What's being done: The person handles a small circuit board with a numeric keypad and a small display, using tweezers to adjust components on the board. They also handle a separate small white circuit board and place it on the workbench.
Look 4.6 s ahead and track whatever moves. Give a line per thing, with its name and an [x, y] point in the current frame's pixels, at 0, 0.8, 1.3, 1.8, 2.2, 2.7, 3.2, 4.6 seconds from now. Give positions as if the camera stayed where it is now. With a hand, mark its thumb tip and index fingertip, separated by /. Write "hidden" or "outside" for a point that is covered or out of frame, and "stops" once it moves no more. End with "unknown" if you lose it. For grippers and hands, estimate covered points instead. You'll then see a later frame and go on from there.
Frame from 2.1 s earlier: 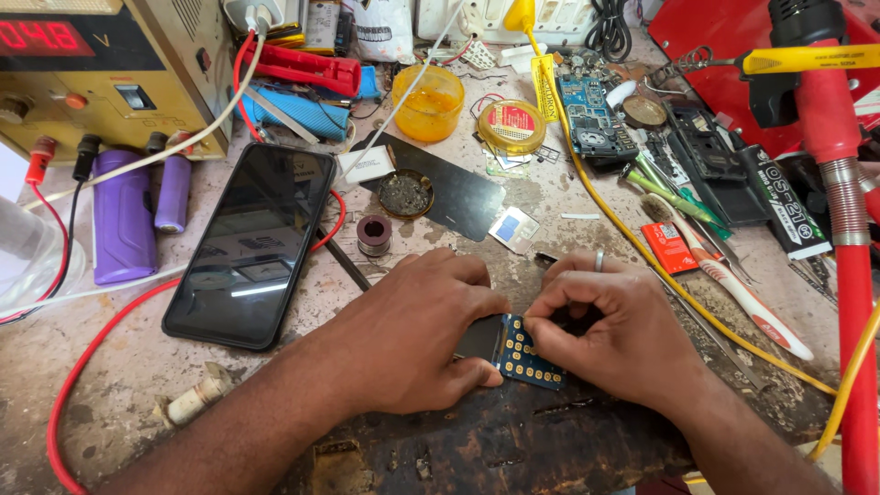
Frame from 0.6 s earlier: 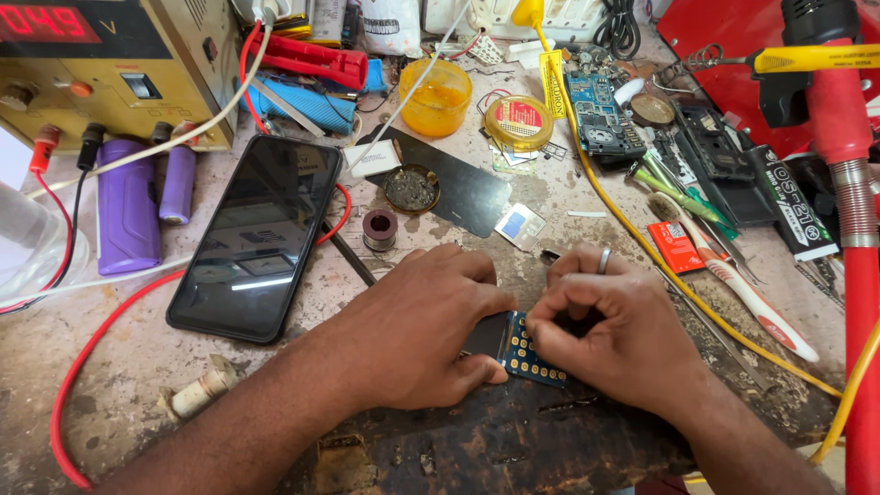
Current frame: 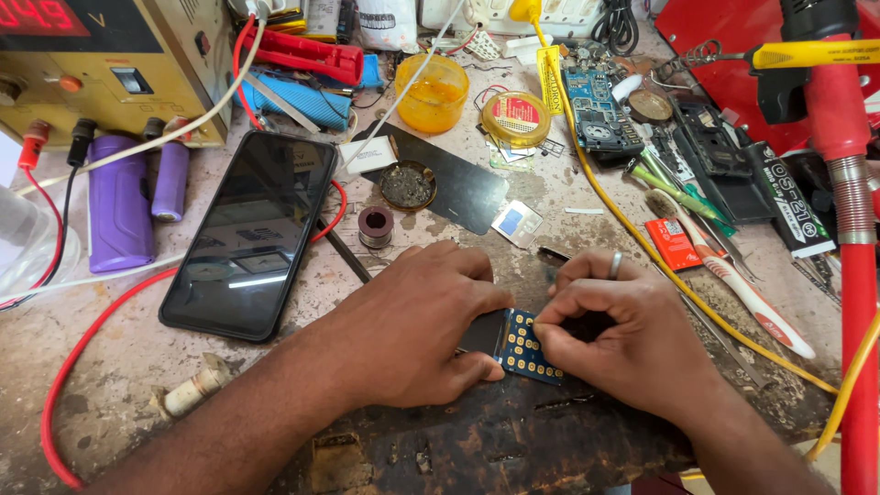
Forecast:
right hand: [548, 330]/[549, 318] [547, 330]/[550, 319] [547, 326]/[551, 317] [550, 330]/[553, 321] [555, 321]/[559, 312] [552, 339]/[557, 329] [561, 333]/[563, 323] [561, 339]/[565, 331]

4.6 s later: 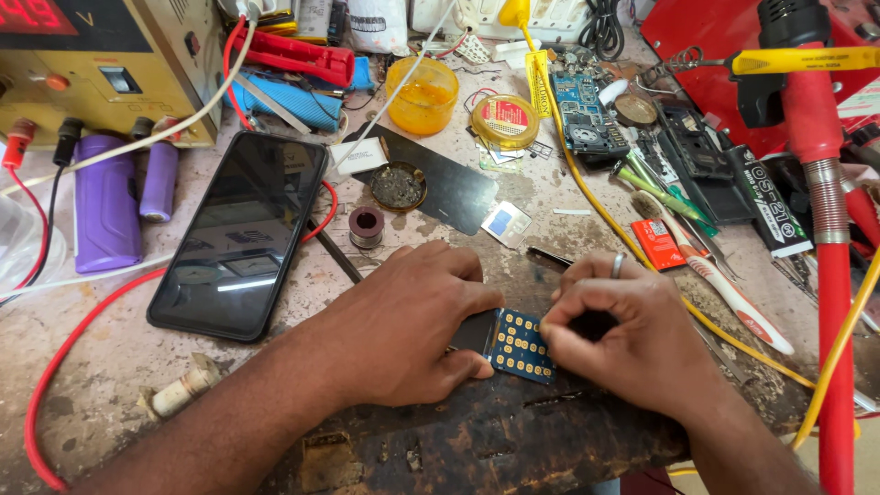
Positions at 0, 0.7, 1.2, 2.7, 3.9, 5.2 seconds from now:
blue keypad circuit board with small display: [495, 340] [497, 339] [498, 338] [496, 338] [494, 339] [508, 326]
right hand: [552, 337]/[556, 329] [562, 337]/[567, 327] [561, 338]/[565, 327] [568, 342]/[574, 329] [569, 340]/[571, 330] [583, 351]/[584, 335]

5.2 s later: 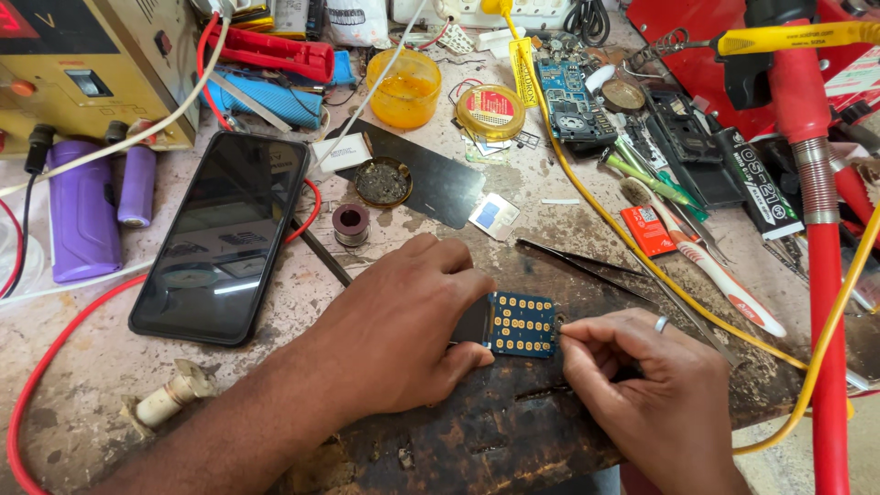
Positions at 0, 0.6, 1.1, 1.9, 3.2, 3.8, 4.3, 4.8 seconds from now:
blue keypad circuit board with small display: [495, 323] [495, 323] [494, 323] [496, 325] [505, 326] [518, 328] stops
left hand: [484, 365]/[484, 296] [482, 365]/[484, 295] [482, 365]/[482, 296] [483, 368]/[485, 297] [501, 377]/[481, 301] [517, 379]/[484, 320] stops

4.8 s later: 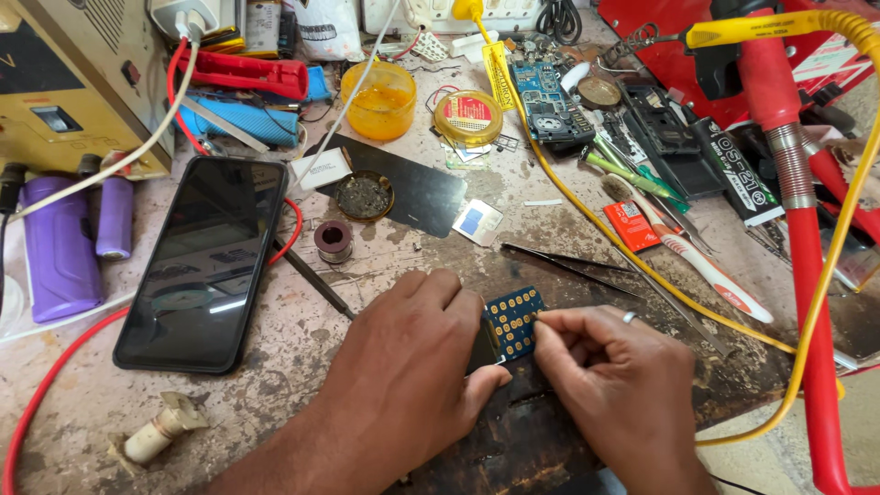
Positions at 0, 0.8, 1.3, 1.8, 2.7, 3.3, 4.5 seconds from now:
right hand: [542, 336]/[546, 322] [546, 338]/[554, 323] [535, 340]/[542, 327] [540, 329]/[545, 317] [525, 338]/[529, 321] [524, 331]/[530, 320] [515, 344]/[522, 329]

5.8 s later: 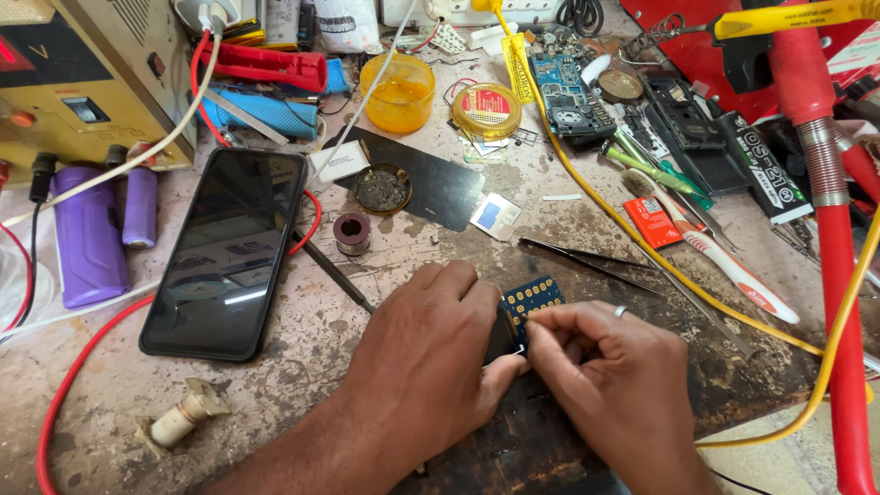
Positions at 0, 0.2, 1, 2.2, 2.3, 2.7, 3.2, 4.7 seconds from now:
right hand: [536, 333]/[542, 320] [537, 331]/[543, 318] [532, 336]/[539, 323] [542, 340]/[550, 326] [544, 341]/[553, 327] [543, 341]/[549, 327] [544, 348]/[551, 336] [542, 351]/[551, 338]

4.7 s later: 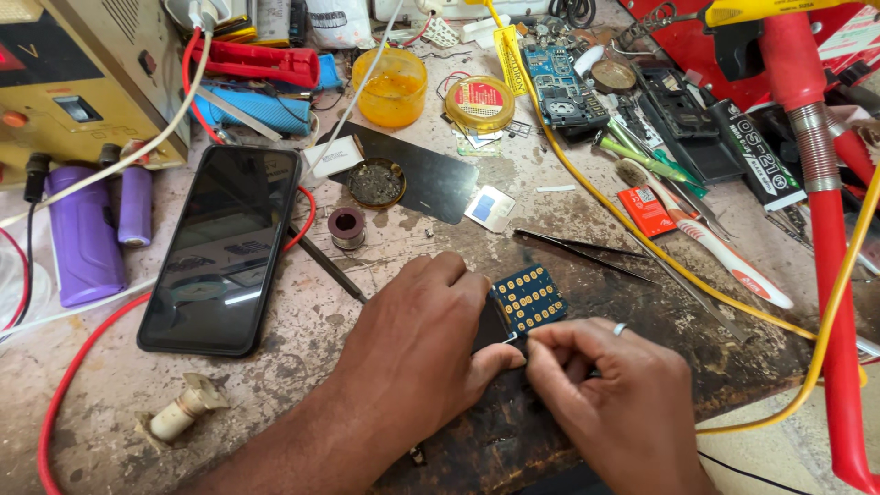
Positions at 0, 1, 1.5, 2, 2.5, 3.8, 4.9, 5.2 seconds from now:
right hand: [536, 344]/[545, 331] [542, 333]/[554, 324] [544, 334]/[552, 321] [543, 338]/[550, 325] [546, 339]/[555, 328] [558, 328]/[566, 317] [570, 324]/[578, 311] [566, 321]/[578, 312]

